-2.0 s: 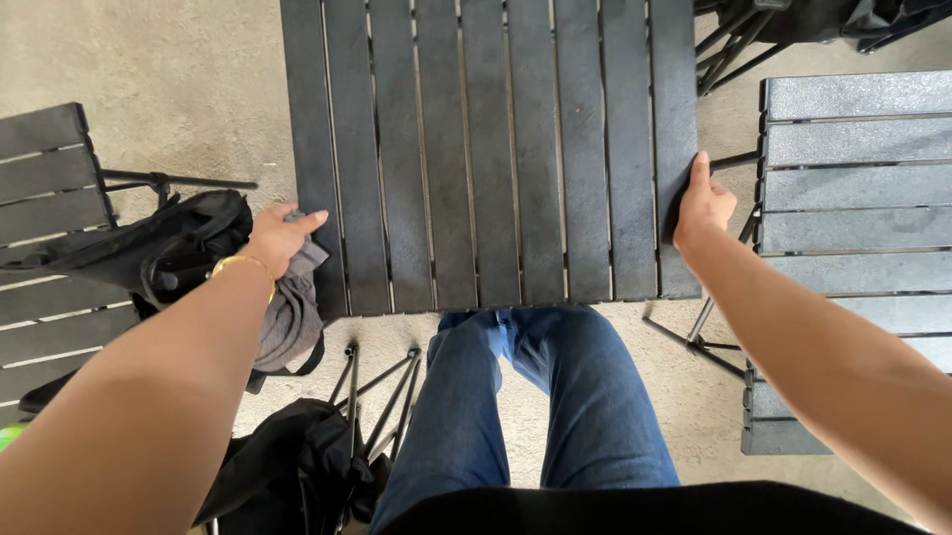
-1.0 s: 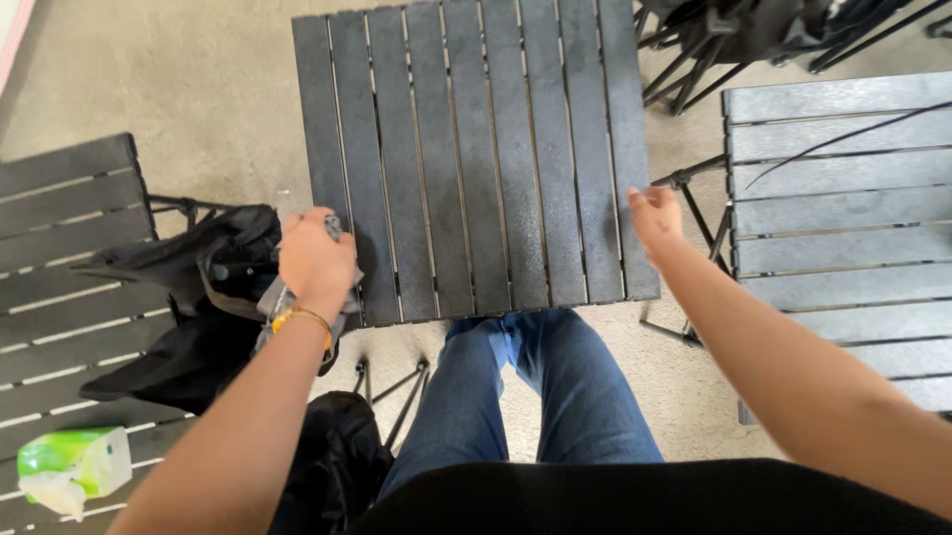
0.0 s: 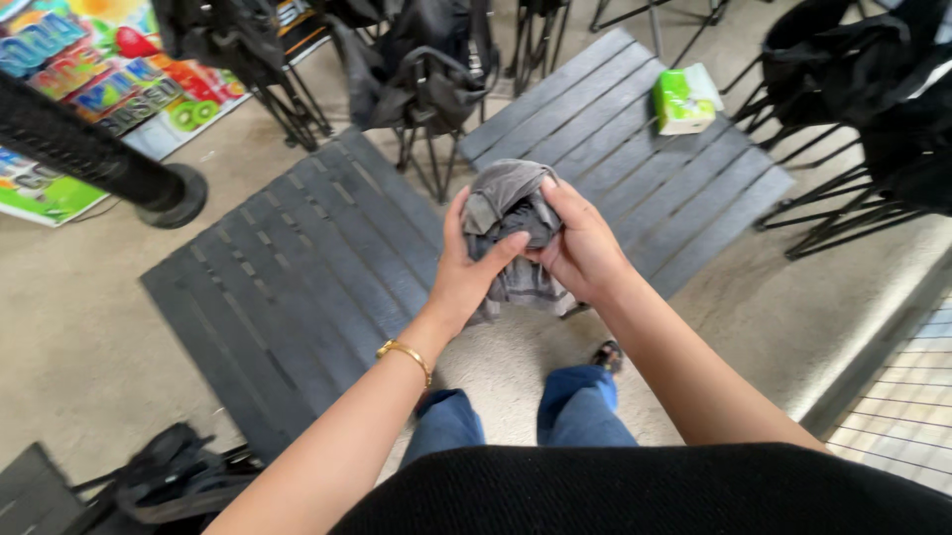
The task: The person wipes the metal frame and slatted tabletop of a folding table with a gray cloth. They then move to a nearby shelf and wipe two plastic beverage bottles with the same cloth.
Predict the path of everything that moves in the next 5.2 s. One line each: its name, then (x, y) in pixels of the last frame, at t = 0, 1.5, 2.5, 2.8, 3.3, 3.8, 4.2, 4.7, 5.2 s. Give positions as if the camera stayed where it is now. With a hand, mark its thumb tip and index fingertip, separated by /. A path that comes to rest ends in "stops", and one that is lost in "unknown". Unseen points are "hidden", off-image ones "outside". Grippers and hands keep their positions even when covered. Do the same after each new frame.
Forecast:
gray cloth: (513, 238) (592, 122) (520, 101) (563, 103) (490, 125) (595, 74) (492, 115) (547, 108) (571, 94)
green tissue pack: (686, 100) (686, 100) (633, 127) (631, 129) (636, 136) stops
left hand: (515, 239)/(469, 188) (608, 129)/(583, 96) (564, 91)/(520, 77) (601, 114)/(594, 84) (522, 117)/(489, 103) (623, 87)/(629, 69) (505, 115)/(490, 95) (592, 98)/(575, 76) (583, 108)/(585, 90)
right hand: (551, 180)/(522, 175) (713, 59)/(715, 55) (637, 127)/(632, 81) (634, 130)/(626, 85) (642, 137)/(629, 91) (641, 140)/(626, 100) (644, 137)/(631, 95) (637, 143)/(627, 100) (643, 147)/(626, 100)

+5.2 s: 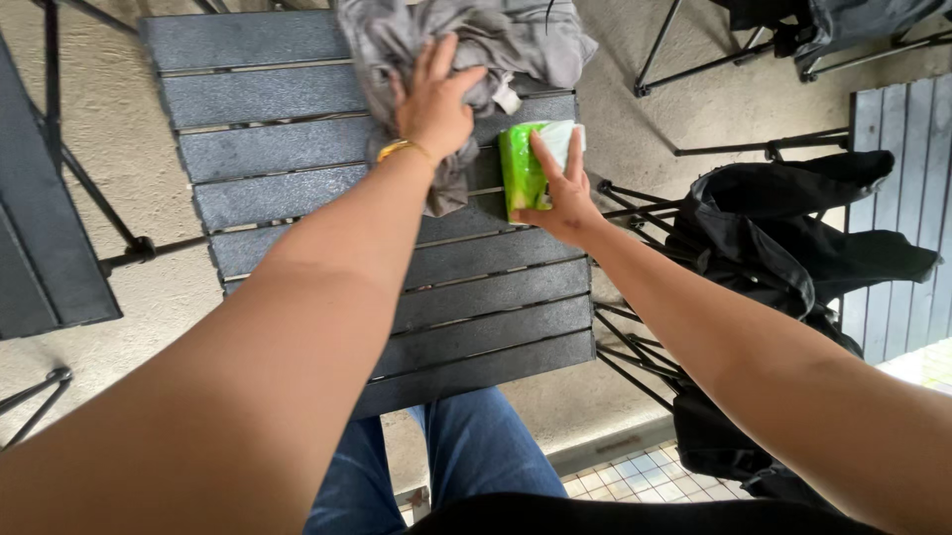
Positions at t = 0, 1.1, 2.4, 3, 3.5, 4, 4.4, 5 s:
gray cloth: (454, 74) (280, 93) (361, 181) (316, 169) (372, 157) (259, 187) (448, 244) (186, 285)
green tissue pack: (540, 169) (535, 154) (558, 165) (562, 165) (549, 162) (542, 175) (536, 163) (541, 164)
left hand: (464, 111)/(483, 74) (374, 110)/(360, 29) (408, 225)/(366, 143) (399, 150)/(350, 99) (421, 182)/(415, 120) (282, 178)/(219, 146) (456, 266)/(477, 222) (160, 297)/(111, 262)
right hand: (516, 226)/(533, 134) (516, 200)/(546, 119) (535, 200)/(610, 138) (540, 206)/(604, 142) (529, 200)/(587, 132) (526, 206)/(580, 155) (520, 199)/(574, 141) (526, 201)/(579, 145)

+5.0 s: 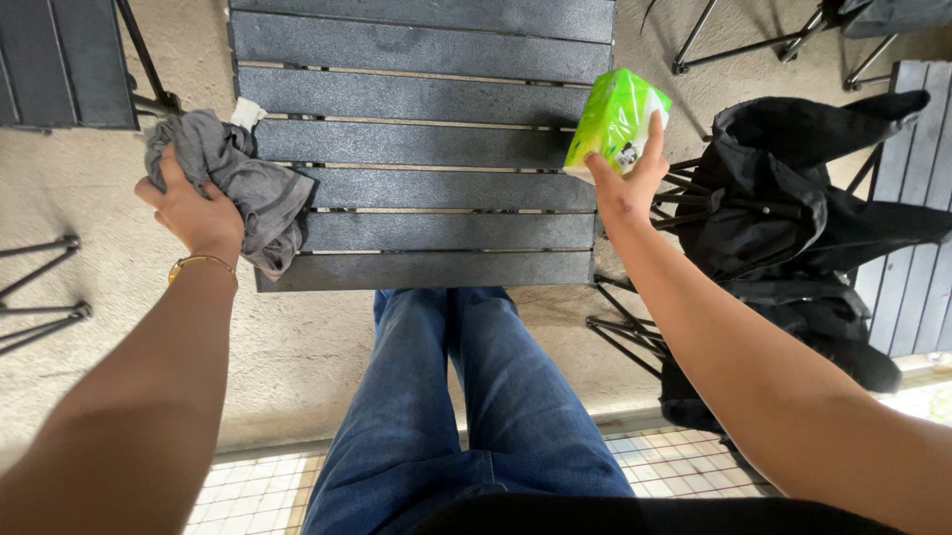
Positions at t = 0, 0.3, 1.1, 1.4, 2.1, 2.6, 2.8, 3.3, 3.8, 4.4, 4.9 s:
gray cloth: (238, 186) (280, 161) (484, 192) (339, 195) (451, 191) (418, 172) (296, 133) (439, 64) (321, 97) (286, 367) (436, 344)
green tissue pack: (617, 126) (621, 114) (578, 107) (578, 106) (576, 115) (573, 117) (565, 115) (550, 110) (525, 128) (506, 138) (744, 21)
left hand: (212, 191)/(174, 144) (268, 174)/(238, 117) (498, 224)/(534, 192) (351, 249)/(354, 200) (488, 241)/(495, 191) (417, 218)/(435, 169) (313, 147)/(295, 89) (495, 110)/(487, 58) (348, 114)/(327, 55) (261, 373)/(227, 358) (354, 356)/(343, 317)
right hand: (592, 165)/(659, 115) (591, 158)/(659, 101) (557, 156)/(614, 93) (557, 154)/(611, 89) (552, 162)/(603, 100) (550, 164)/(597, 96) (546, 167)/(580, 92) (518, 158)/(572, 92) (493, 182)/(538, 105) (496, 202)/(522, 135) (584, 297)/(556, 260)

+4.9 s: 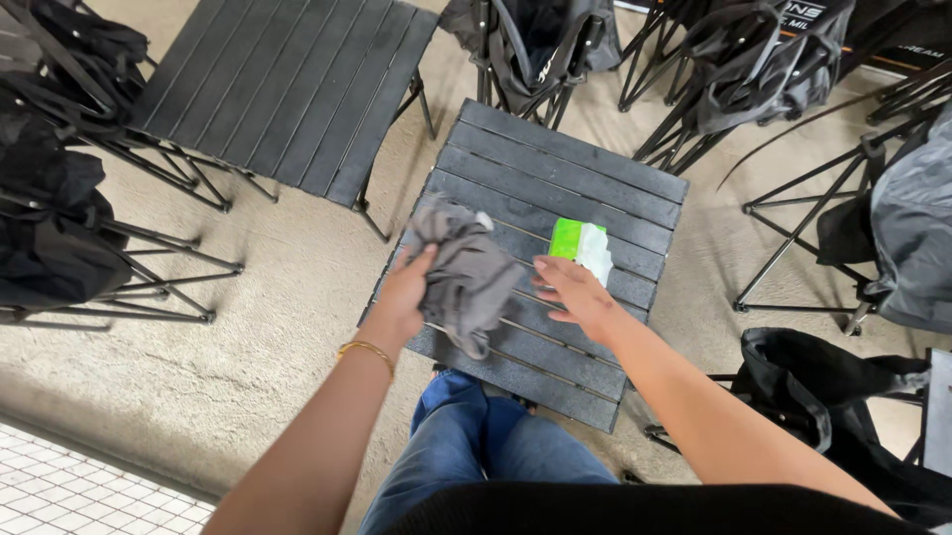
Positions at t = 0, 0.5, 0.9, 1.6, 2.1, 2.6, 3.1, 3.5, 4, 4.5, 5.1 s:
gray cloth: (464, 270) (612, 325) (601, 322) (206, 330) (116, 239) (129, 67) outside outside (224, 14) outside outside
black slatted folding table: (283, 82) (283, 82) (283, 82) (283, 82) (283, 82) (283, 82) (283, 82) outside outside outside outside
left hand: (431, 246)/(426, 241) (575, 277)/(586, 263) (524, 287)/(559, 273) (59, 344)/(155, 292) (65, 219)/(130, 194) (41, 31)/(96, 23) outside outside outside outside outside
right hand: (544, 267)/(537, 262) (670, 292)/(630, 284) (638, 304)/(620, 268) (252, 278)/(249, 266) (67, 181)/(59, 173) outside outside (427, 13)/(446, 39) (431, 34)/(448, 68) outside/(467, 22) outside

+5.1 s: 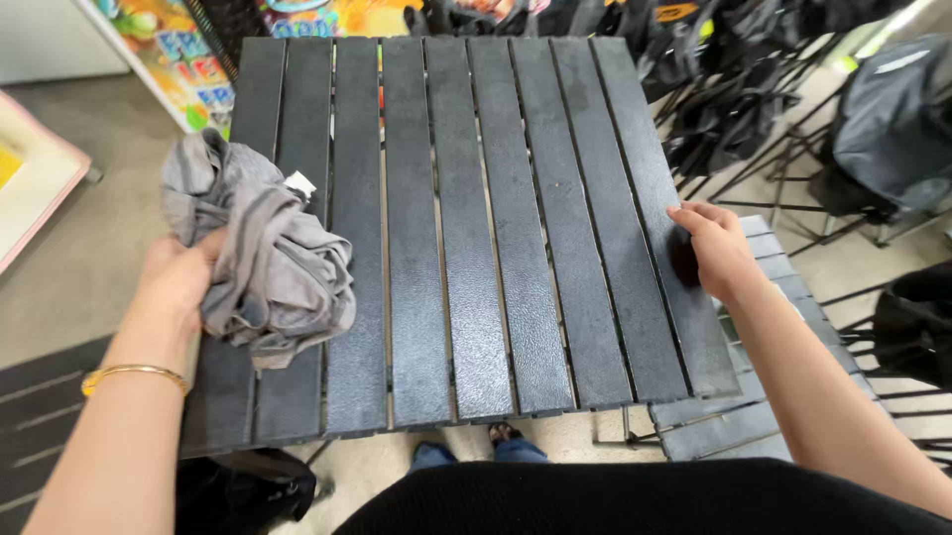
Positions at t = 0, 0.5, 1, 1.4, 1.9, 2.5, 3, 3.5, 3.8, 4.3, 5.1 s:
gray cloth: (265, 253) (309, 165) outside outside outside outside (887, 54) (908, 82) (947, 170) (641, 305) (355, 217)
black slatted folding table: (454, 223) (574, 237) (711, 181) (887, 193) outside outside outside outside outside stops
left hand: (236, 229)/(233, 228) (280, 118)/(287, 110) outside outside outside outside (910, 15)/(883, 22) (932, 38)/outside outside (695, 269)/(687, 267) (255, 143)/(300, 158)
right hand: (676, 212)/(675, 208) outside outside outside outside outside outside outside outside (728, 278)/(740, 294) (448, 128)/(436, 145)

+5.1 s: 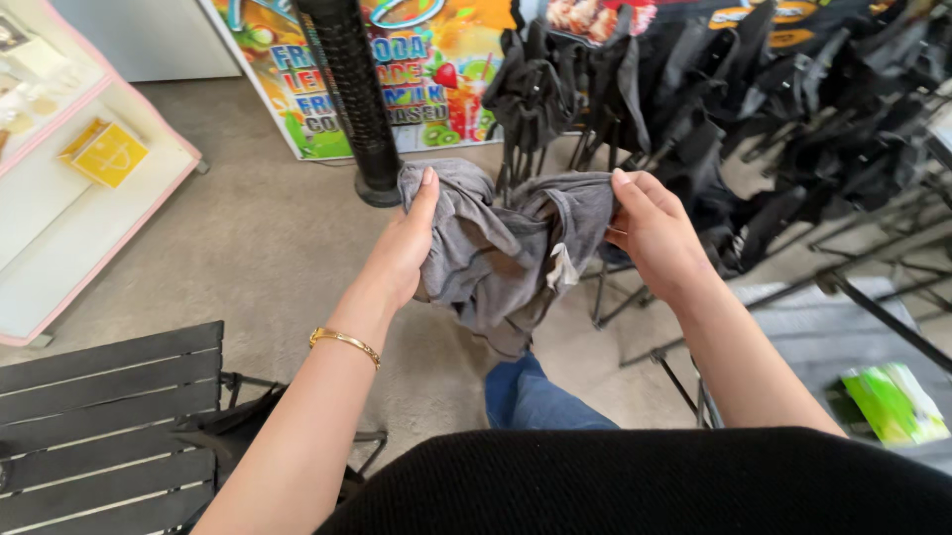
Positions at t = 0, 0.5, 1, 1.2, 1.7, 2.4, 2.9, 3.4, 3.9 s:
gray cloth: (506, 253) (459, 113) outside outside outside outside outside outside outside
left hand: (429, 173)/(454, 185) (400, 54)/(406, 109) outside outside outside outside outside outside outside
right hand: (621, 173)/(602, 189) (517, 47)/(511, 50) outside outside outside outside outside outside outside

